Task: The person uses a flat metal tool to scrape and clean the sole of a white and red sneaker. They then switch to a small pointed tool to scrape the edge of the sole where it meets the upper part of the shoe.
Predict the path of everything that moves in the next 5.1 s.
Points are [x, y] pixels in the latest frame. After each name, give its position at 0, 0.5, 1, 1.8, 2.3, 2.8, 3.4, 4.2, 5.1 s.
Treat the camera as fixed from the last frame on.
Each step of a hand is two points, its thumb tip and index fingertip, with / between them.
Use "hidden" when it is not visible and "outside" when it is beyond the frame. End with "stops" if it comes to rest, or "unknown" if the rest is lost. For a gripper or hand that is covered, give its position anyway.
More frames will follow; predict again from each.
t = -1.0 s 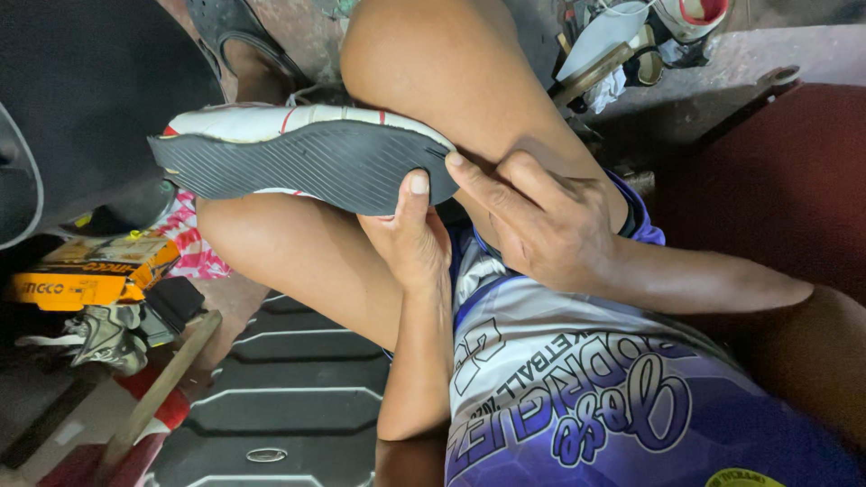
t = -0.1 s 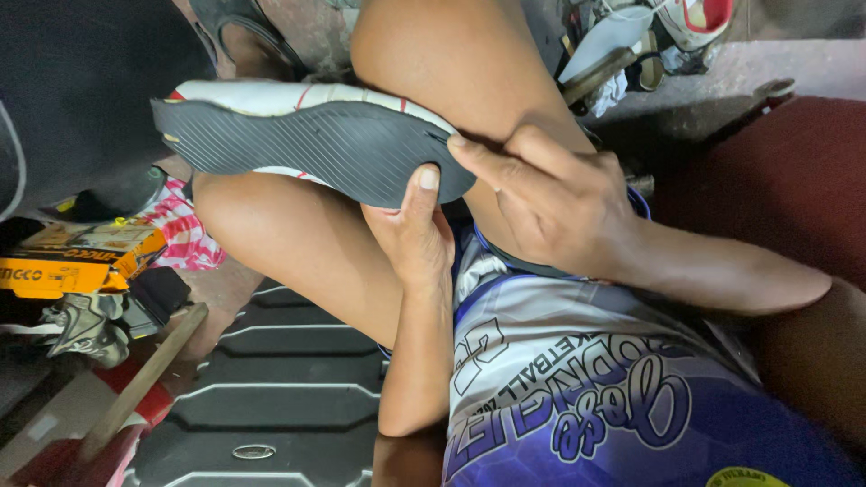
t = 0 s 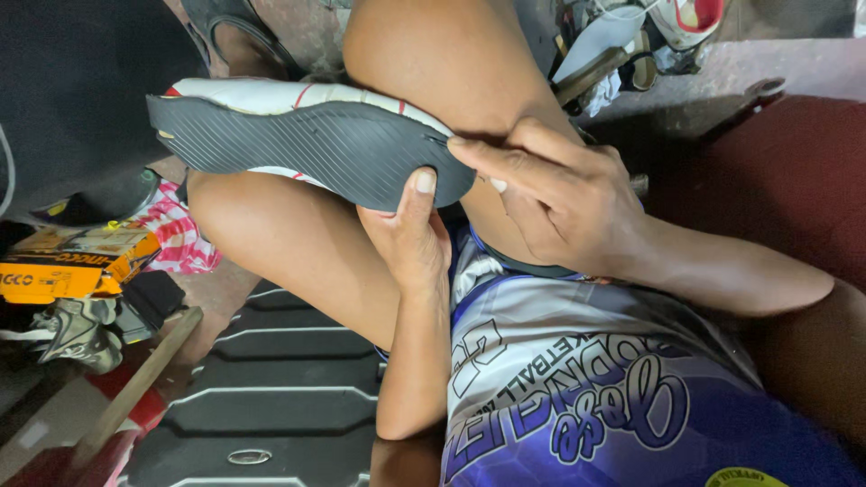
small metal scraping tool: [440, 139] [444, 145] [437, 144] [417, 136] [429, 144] [414, 137] [431, 143] [418, 137] [379, 134]
right hand: [501, 180]/[462, 143] [500, 185]/[461, 154] [491, 183]/[454, 149] [473, 179]/[434, 145] [495, 175]/[449, 145] [472, 183]/[433, 149] [493, 189]/[446, 153] [475, 178]/[434, 147] [452, 171]/[395, 140]

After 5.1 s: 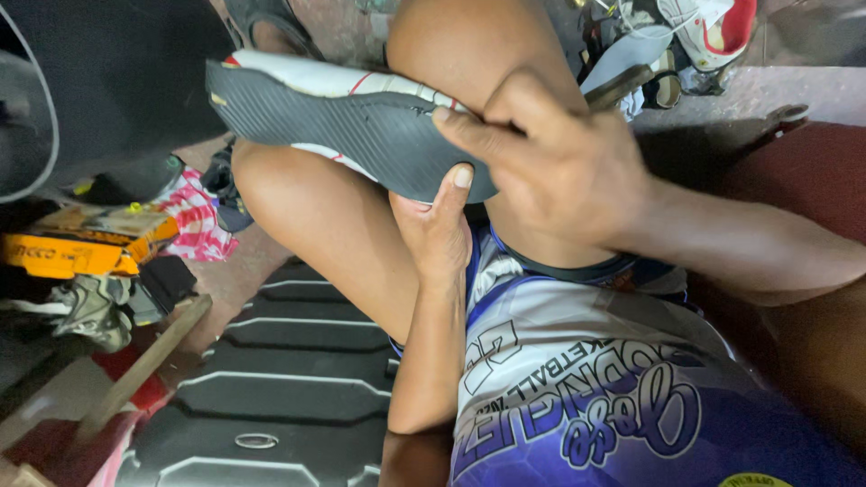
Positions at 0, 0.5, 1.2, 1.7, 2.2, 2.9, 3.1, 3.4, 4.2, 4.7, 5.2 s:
small metal scraping tool: [429, 112] [505, 108] [501, 149] [492, 146] [477, 136] [452, 125] [448, 122] [462, 125] [447, 118] [435, 111] [448, 118]
left hand: [468, 169]/[433, 131] [486, 177]/[449, 148] [471, 173]/[441, 142] [470, 171]/[438, 141] [467, 167]/[439, 137] [461, 165]/[432, 135] [459, 165]/[426, 134] [461, 170]/[429, 135] [466, 165]/[434, 135] [465, 166]/[429, 131] [477, 167]/[442, 132]
right hand: [494, 157]/[445, 119] [570, 149]/[537, 112] [556, 195]/[523, 159] [545, 202]/[510, 155] [530, 194]/[494, 144] [514, 169]/[471, 133] [509, 163]/[466, 128] [529, 170]/[482, 135] [508, 163]/[463, 127] [503, 154]/[450, 121] [509, 160]/[459, 126]

